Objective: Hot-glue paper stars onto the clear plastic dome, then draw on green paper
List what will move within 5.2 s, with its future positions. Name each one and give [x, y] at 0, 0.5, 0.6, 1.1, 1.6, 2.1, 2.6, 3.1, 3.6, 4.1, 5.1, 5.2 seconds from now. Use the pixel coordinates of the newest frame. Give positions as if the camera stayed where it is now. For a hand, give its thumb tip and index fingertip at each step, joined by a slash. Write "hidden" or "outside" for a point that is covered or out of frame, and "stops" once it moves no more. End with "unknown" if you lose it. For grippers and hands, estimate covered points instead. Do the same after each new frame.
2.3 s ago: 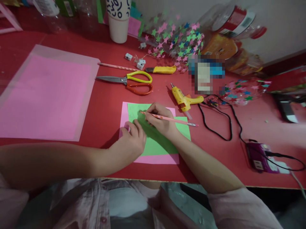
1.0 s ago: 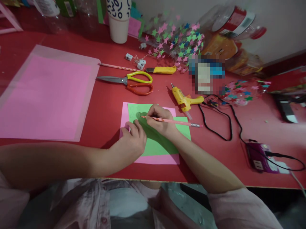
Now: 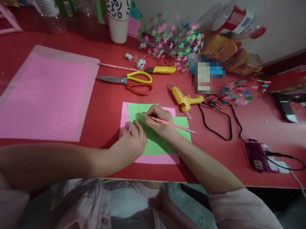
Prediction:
pink pencil with eraser: [169, 124] [172, 124] [172, 124] [170, 126] [169, 128] [180, 113] [177, 119] [177, 118] [177, 116] [178, 117] [178, 118] [177, 118]
right hand: [145, 116]/[149, 118] [149, 115]/[152, 118] [149, 115]/[152, 118] [145, 118]/[150, 120] [143, 120]/[148, 123] [155, 105]/[157, 111] [152, 115]/[155, 117] [151, 115]/[154, 117] [152, 112]/[156, 114] [154, 113]/[157, 114] [152, 115]/[156, 116] [151, 114]/[155, 116]

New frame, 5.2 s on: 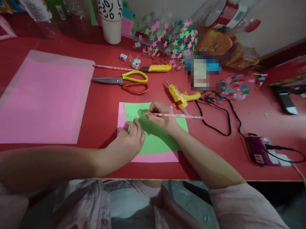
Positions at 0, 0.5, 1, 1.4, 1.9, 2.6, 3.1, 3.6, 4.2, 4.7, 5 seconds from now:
pink pencil with eraser: [173, 116] [171, 117] [174, 118] [176, 117] [176, 118] [171, 123] [181, 103] [175, 110] stops
right hand: [148, 113]/[152, 114] [146, 113]/[150, 115] [150, 112]/[154, 114] [152, 112]/[155, 114] [151, 113]/[154, 115] [147, 117]/[152, 119] [156, 100]/[157, 108] [149, 110]/[152, 110] [148, 111]/[152, 112] [149, 107]/[151, 109] [149, 108]/[152, 109]

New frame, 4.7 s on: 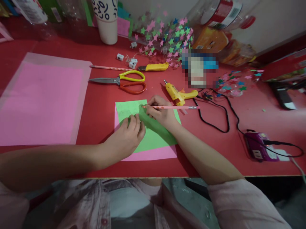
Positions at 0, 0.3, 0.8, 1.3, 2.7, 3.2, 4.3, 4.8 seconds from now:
pink pencil with eraser: [172, 107] [172, 108] [173, 107] [172, 108] [171, 112] [172, 110] [179, 103] [168, 116]
left hand: [138, 134]/[142, 122] [138, 134]/[141, 122] [137, 134]/[141, 123] [138, 134]/[141, 123] [138, 134]/[141, 122] [138, 134]/[141, 122] [137, 134]/[141, 122] [127, 119]/[125, 100]
right hand: [146, 106]/[149, 108] [147, 107]/[150, 108] [149, 109]/[152, 109] [148, 110]/[152, 110] [147, 108]/[151, 110] [149, 108]/[152, 109] [153, 99]/[156, 104] [143, 110]/[145, 109]

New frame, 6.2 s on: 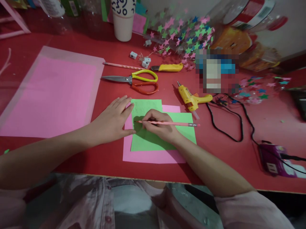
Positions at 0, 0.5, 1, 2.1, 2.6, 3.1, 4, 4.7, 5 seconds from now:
pink pencil with eraser: [169, 123] [169, 122] [169, 123] [172, 125] [167, 126] [167, 127] [172, 126] [169, 133] [168, 134]
right hand: [142, 122]/[144, 124] [142, 117]/[145, 120] [144, 117]/[147, 120] [146, 121]/[148, 123] [141, 121]/[143, 123] [141, 120]/[144, 123] [147, 119]/[151, 122] [142, 124]/[144, 126] [141, 125]/[143, 127]

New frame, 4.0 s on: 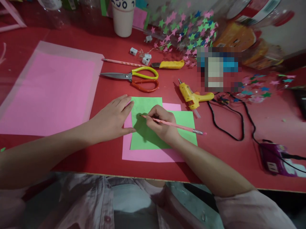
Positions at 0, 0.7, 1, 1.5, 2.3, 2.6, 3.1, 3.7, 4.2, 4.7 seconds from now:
pink pencil with eraser: [173, 125] [169, 131] [169, 133] [185, 119] [175, 121] [176, 120] [177, 119] [180, 120] stops
right hand: [147, 117]/[151, 120] [142, 122]/[144, 124] [141, 123]/[143, 126] [154, 109]/[156, 115] [149, 119]/[152, 121] [149, 118]/[152, 120] [151, 113]/[154, 116] [153, 117]/[156, 119] stops

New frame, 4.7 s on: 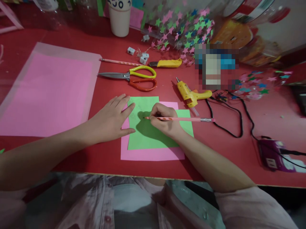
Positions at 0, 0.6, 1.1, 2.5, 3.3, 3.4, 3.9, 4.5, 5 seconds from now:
pink pencil with eraser: [179, 119] [171, 122] [172, 123] [175, 124] [176, 123] [182, 115] [176, 123] [177, 119] [177, 118]
right hand: [151, 117]/[155, 119] [145, 117]/[147, 119] [146, 116]/[149, 119] [149, 118]/[152, 120] [148, 117]/[151, 120] [153, 109]/[155, 115] [149, 118]/[150, 117] [149, 117]/[153, 119] [150, 115]/[154, 118]

